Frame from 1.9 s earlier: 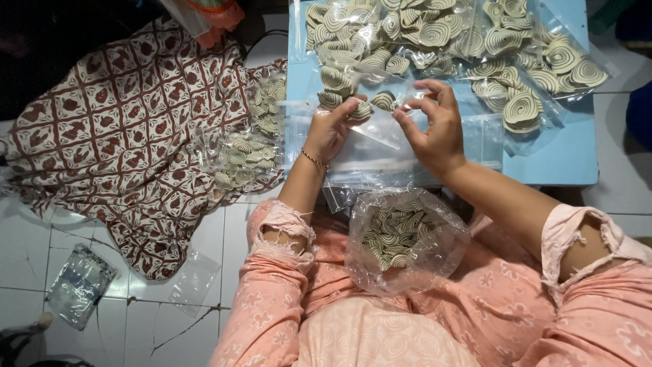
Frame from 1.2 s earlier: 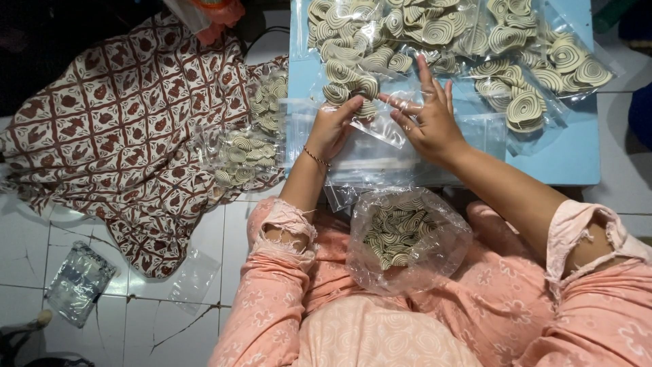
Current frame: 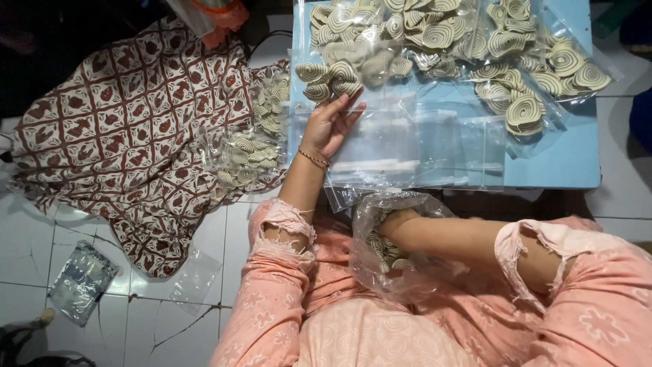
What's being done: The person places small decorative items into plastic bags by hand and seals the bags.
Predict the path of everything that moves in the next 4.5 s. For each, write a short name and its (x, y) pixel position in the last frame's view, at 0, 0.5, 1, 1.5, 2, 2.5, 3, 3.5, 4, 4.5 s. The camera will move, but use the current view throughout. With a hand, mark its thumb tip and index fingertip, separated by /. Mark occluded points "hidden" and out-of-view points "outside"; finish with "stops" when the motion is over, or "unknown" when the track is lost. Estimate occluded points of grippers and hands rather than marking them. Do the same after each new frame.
small clear bag of spiral crackers: (340, 77) (343, 78) (345, 76) (347, 76) (346, 76) (347, 76) (347, 77) (349, 77) (354, 78) (354, 83)
spiral cracker: hidden hidden hidden hidden hidden hidden hidden (427, 126) (436, 92) (415, 97)
left hand: (346, 99)/(349, 89) (347, 100)/(351, 93) (348, 100)/(352, 94) (351, 100)/(353, 96) (350, 100)/(353, 98) (351, 101)/(356, 93) (350, 102)/(355, 93) (351, 103)/(357, 96) (353, 104)/(360, 101) (358, 106)/(363, 100)
right hand: (395, 234)/(391, 232) (390, 241)/(395, 243) (385, 238)/(381, 224) (381, 247)/(385, 233) (386, 233)/(386, 228) (404, 226)/(405, 226) (399, 235)/(401, 235) (422, 140)/(436, 88) (444, 96)/(450, 83) (435, 97)/(430, 82)

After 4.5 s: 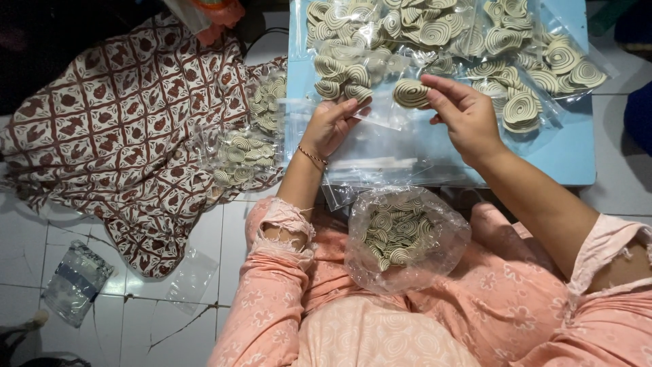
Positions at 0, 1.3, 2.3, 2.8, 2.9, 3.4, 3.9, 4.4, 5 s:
small clear bag of spiral crackers: (350, 80) (351, 90) (337, 84) (340, 84) (339, 85) (340, 84) stops
spiral cracker: (412, 93) (375, 105) (353, 103) (355, 103) (355, 103) (356, 104) (355, 104) (356, 105) (360, 108)
spiral cracker: hidden hidden hidden hidden hidden hidden (382, 240) (423, 114) (400, 111)
left hand: (354, 103)/(359, 97) (359, 112)/(364, 105) (344, 92)/(355, 85) (346, 92)/(356, 85) (347, 92)/(357, 86) (347, 93)/(357, 88) (347, 94)/(356, 88) (348, 92)/(358, 89) (356, 93)/(362, 91)
right hand: (431, 93)/(426, 78) (394, 106)/(400, 97) (404, 232)/(404, 220) (391, 215)/(395, 214) (392, 210)/(398, 206) (398, 217)/(396, 214) (393, 239)/(379, 228) (440, 116)/(441, 108) (414, 113)/(422, 113)

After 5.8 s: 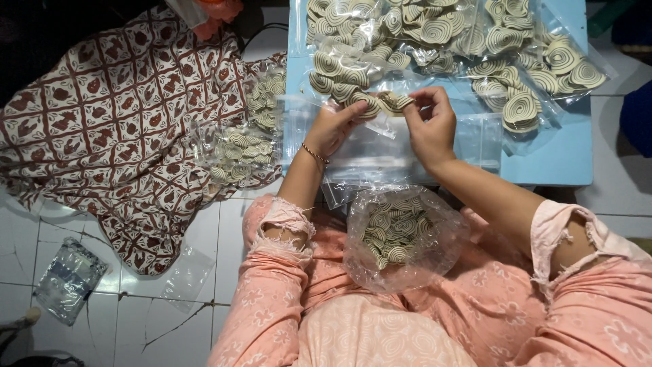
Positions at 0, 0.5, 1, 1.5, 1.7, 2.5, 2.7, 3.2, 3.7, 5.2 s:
small clear bag of spiral crackers: (351, 84) (352, 83) (352, 83) (351, 85) (347, 83) (350, 67) (353, 59) (359, 62) (365, 63) (375, 60)
spiral cracker: (396, 102) (382, 88) (379, 89) (372, 88) (367, 86) (372, 85) (373, 86) (377, 87) (383, 87) (390, 84)
left hand: (365, 106)/(365, 96) (370, 107)/(370, 94) (373, 108)/(371, 101) (370, 107)/(368, 97) (368, 103)/(366, 98) (367, 103)/(366, 91) (364, 101)/(364, 91) (375, 114)/(370, 93) (383, 117)/(369, 97) (381, 114)/(368, 78)
right hand: (408, 101)/(415, 95) (402, 101)/(402, 97) (397, 101)/(399, 93) (391, 101)/(392, 91) (397, 103)/(394, 90) (399, 94)/(399, 93) (394, 104)/(394, 100) (392, 112)/(393, 108) (402, 111)/(401, 108) (404, 110)/(405, 109)

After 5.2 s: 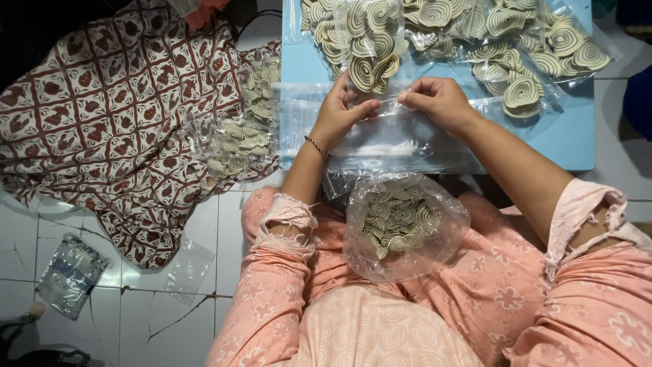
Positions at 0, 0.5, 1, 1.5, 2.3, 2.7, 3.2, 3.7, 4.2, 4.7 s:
small clear bag of spiral crackers: (371, 48) (373, 50) (373, 51) (373, 46) (378, 48) (372, 51) (375, 51) (349, 37) (275, 59) (256, 68)
left hand: (378, 104)/(363, 66) (380, 105)/(368, 71) (378, 104)/(369, 78) (367, 99)/(359, 68) (374, 105)/(356, 66) (376, 107)/(363, 63) (377, 106)/(368, 72) (344, 84)/(337, 60) (310, 70)/(307, 58) (364, 95)/(363, 69)
right hand: (401, 100)/(402, 98) (392, 104)/(393, 100) (389, 105)/(391, 102) (397, 98)/(400, 96) (395, 101)/(395, 95) (386, 106)/(391, 98) (382, 107)/(390, 99) (385, 121)/(398, 104) (379, 133)/(386, 114) (447, 72)/(445, 70)

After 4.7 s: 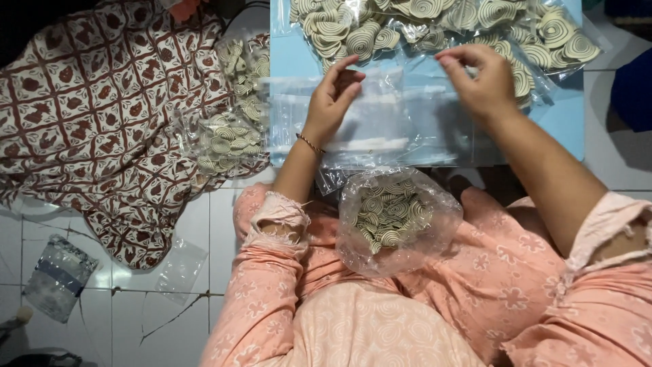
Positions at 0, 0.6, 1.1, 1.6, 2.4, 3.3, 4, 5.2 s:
stack of empty clear plastic bags: (362, 118) (362, 118) (383, 105) (372, 111) (365, 112) stops
empty clear plastic bag: (446, 122) (446, 122) (446, 122) (460, 119) (473, 101) (462, 94) (440, 92) (439, 99)
left hand: (358, 86)/(356, 59) (403, 119)/(374, 59) (348, 78)/(344, 77) (328, 72)/(336, 71) (319, 68)/(334, 66) (388, 102)/(369, 55) (393, 103)/(372, 57) (383, 91)/(367, 63)
right hand: (442, 62)/(440, 60) (482, 102)/(527, 114) (427, 113)/(436, 78) (429, 92)/(440, 90) (463, 49)/(410, 97) (446, 74)/(428, 84) (459, 59)/(419, 80) (456, 60)/(401, 95)

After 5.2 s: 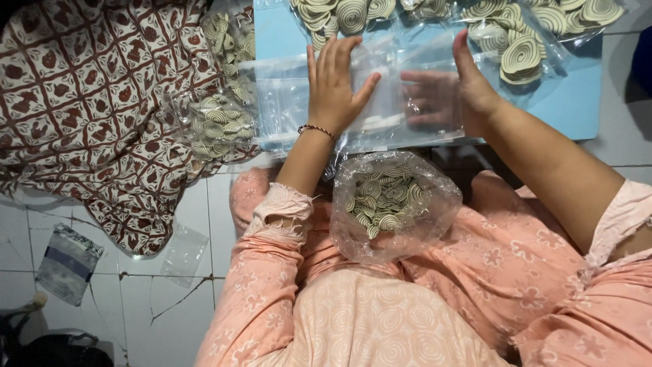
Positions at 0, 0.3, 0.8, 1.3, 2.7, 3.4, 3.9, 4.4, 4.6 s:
stack of empty clear plastic bags: (361, 95) (362, 96) (347, 103) (336, 89) (337, 96) (356, 102) stops
empty clear plastic bag: (436, 94) (446, 93) (438, 91) (434, 80) (444, 103) stops
left hand: (378, 74)/(360, 42) (371, 79)/(360, 40) (360, 89)/(336, 54) (336, 53)/(317, 40) (328, 58)/(313, 51) (355, 68)/(349, 36) (392, 126)/(374, 65) (377, 138)/(369, 70) (354, 112)/(362, 68)
right hand: (459, 39)/(398, 78) (396, 99)/(398, 76) (399, 98)/(392, 79) (437, 62)/(417, 43) (377, 131)/(407, 127) (462, 40)/(462, 43) (486, 120)/(493, 113) (445, 105)/(449, 78) (462, 92)/(467, 81)

